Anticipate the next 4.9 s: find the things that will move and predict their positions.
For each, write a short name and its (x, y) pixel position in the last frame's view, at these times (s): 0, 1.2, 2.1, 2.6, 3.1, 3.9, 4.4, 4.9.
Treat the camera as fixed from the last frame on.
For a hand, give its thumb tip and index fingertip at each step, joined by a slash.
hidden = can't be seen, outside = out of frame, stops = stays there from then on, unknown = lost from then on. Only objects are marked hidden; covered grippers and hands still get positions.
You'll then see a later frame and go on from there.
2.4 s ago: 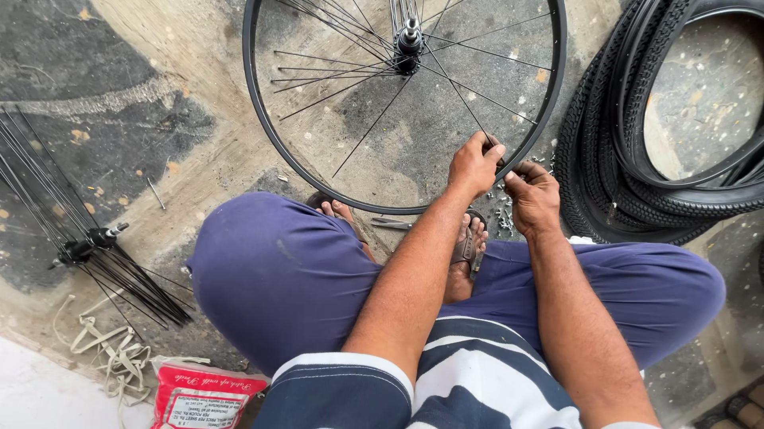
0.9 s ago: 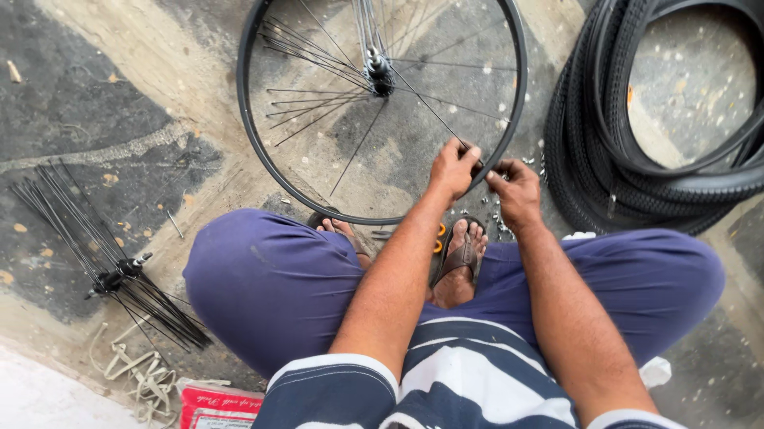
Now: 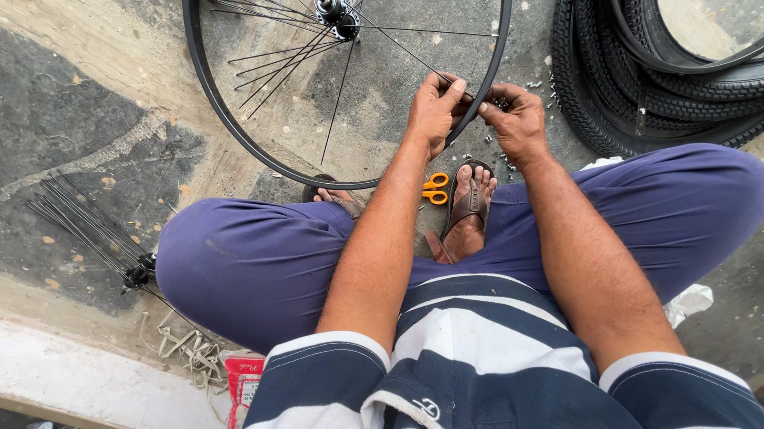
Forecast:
partly laced black bicycle wheel: (344, 24) (338, 10) outside outside outside outside (353, 1) (350, 2)
left hand: (461, 83)/(459, 83) (475, 69)/(450, 60) (475, 64)/(470, 57) (474, 58)/(469, 54) (473, 59)/(468, 55) (374, 25)/(357, 21) (314, 37)/(315, 32) (315, 22)/(318, 24)
right hand: (478, 107)/(479, 97) (490, 58)/(486, 73) (484, 37)/(481, 55) (484, 36)/(481, 51) (484, 37)/(480, 52) (475, 66)/(479, 74) (473, 73)/(478, 79) (471, 73)/(475, 80)

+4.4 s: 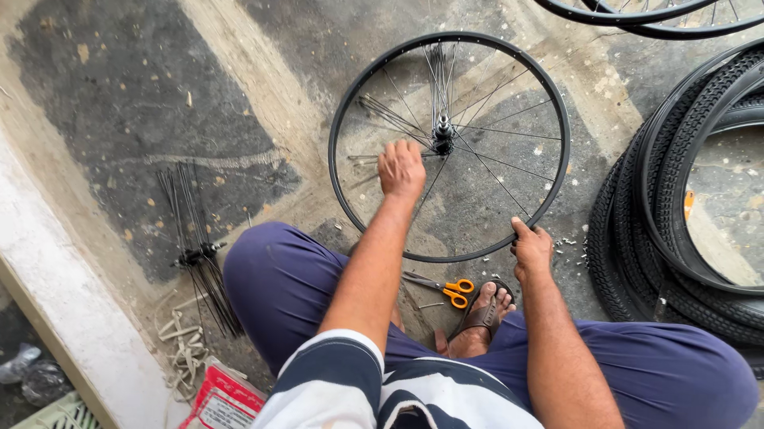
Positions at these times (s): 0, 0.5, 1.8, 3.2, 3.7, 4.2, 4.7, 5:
partly laced black bicycle wheel: (443, 141) (440, 141) (426, 145) stops
left hand: (407, 152)/(409, 149) (412, 143)/(413, 145) (399, 138)/(396, 134) (431, 194)/(426, 194) (470, 236)/(468, 239) (492, 218)/(492, 223) (505, 222)/(505, 231) (508, 222)/(508, 229)
right hand: (514, 219)/(517, 225) (512, 218)/(514, 225) (525, 211)/(502, 231) (546, 206)/(506, 227) (519, 212)/(516, 209) (538, 225)/(538, 216) (524, 248)/(524, 243) (524, 245)/(526, 240)

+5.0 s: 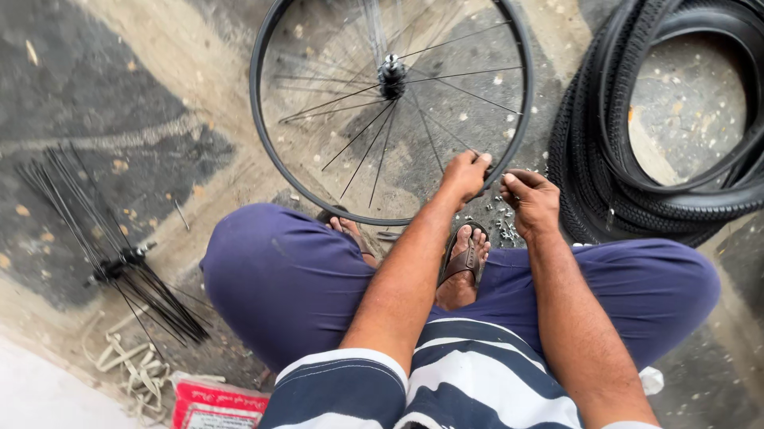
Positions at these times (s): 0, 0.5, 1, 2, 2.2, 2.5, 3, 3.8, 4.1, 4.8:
left hand: (488, 155)/(486, 162) (490, 154)/(486, 161) (491, 150)/(488, 158) (495, 150)/(493, 153) (483, 147)/(477, 159) (480, 144)/(475, 154) (477, 146)/(474, 159) (474, 147)/(469, 158) (476, 151)/(468, 168) (451, 159)/(432, 150)
right hand: (508, 177)/(509, 171) (502, 175)/(504, 167) (508, 169)/(509, 163) (491, 165)/(495, 154) (489, 162)/(490, 154) (488, 162)/(489, 154) (496, 170)/(491, 156) (503, 163)/(504, 159) (501, 160)/(501, 146) (497, 161)/(496, 155)

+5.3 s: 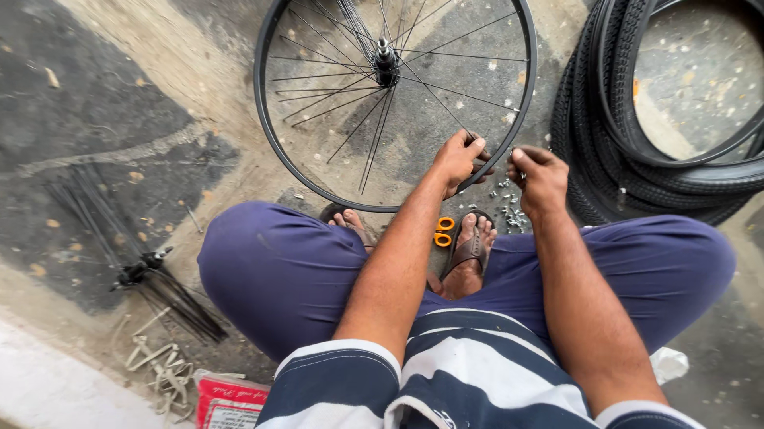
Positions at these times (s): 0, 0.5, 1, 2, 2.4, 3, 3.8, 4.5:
partly laced black bicycle wheel: (387, 68) (389, 66) (389, 66) (388, 65) (387, 65) (387, 65) (390, 62) (385, 86)
left hand: (483, 140)/(483, 143) (492, 136)/(490, 140) (491, 137)/(490, 140) (490, 134)/(491, 138) (491, 136)/(490, 143) (488, 137)/(484, 145) (482, 145)/(472, 128) (489, 150)/(490, 147)
right hand: (516, 153)/(516, 149) (503, 162)/(505, 155) (500, 161)/(503, 153) (507, 156)/(509, 148) (499, 158)/(503, 150) (500, 155)/(501, 143) (500, 146)/(504, 134) (504, 150)/(504, 138)

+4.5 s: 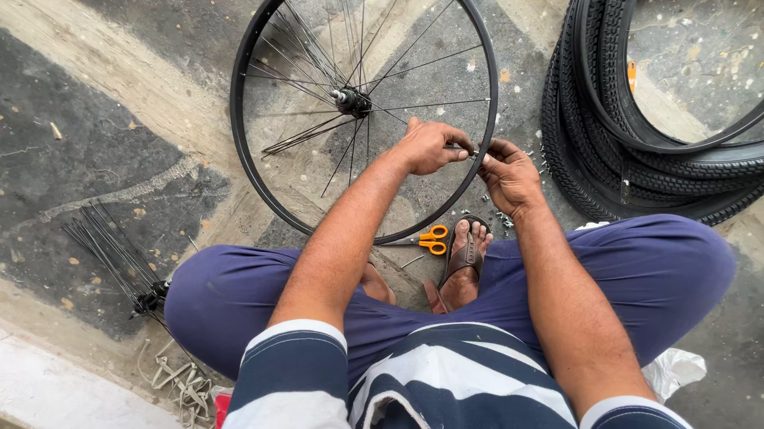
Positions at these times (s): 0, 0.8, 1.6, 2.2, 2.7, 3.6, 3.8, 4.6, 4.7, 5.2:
left hand: (466, 159)/(469, 154) (450, 152)/(475, 154) (468, 154)/(468, 146) (468, 145)/(463, 146) (467, 145)/(463, 144) (465, 148)/(461, 144) stops
right hand: (485, 156)/(485, 143) (483, 158)/(485, 150) (476, 155)/(480, 146) (472, 156)/(474, 148) (471, 155)/(472, 146) (469, 156)/(470, 148) (469, 158)/(470, 149) (467, 159)/(472, 148) (466, 157)/(471, 145) (469, 152)/(469, 143)

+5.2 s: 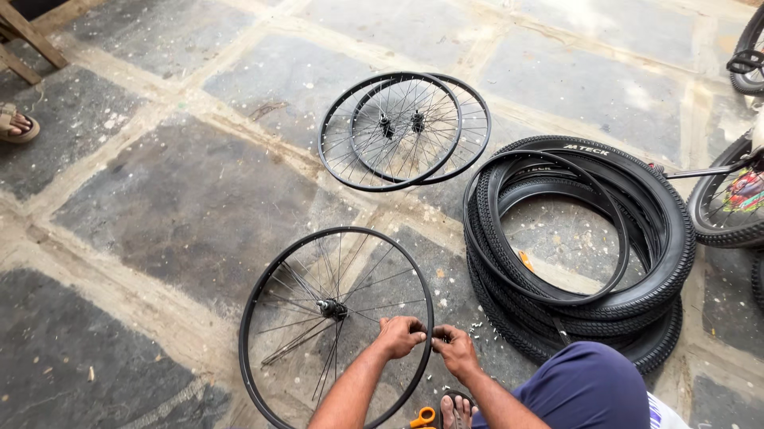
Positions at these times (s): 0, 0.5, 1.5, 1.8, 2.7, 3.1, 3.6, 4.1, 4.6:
left hand: (425, 338)/(423, 335) (427, 340)/(425, 336) (423, 347)/(420, 348) (423, 347)/(422, 345) (422, 341)/(419, 342) (424, 336)/(419, 337) (395, 312)/(395, 314) (327, 306)/(326, 308) (312, 321)/(309, 323)
right hand: (430, 339)/(429, 332) (430, 347)/(429, 337) (431, 356)/(431, 346) (431, 358)/(431, 347) (430, 351)/(428, 341) (429, 345)/(424, 338) (427, 333)/(431, 334) (430, 327)/(438, 340) (427, 330)/(436, 342)

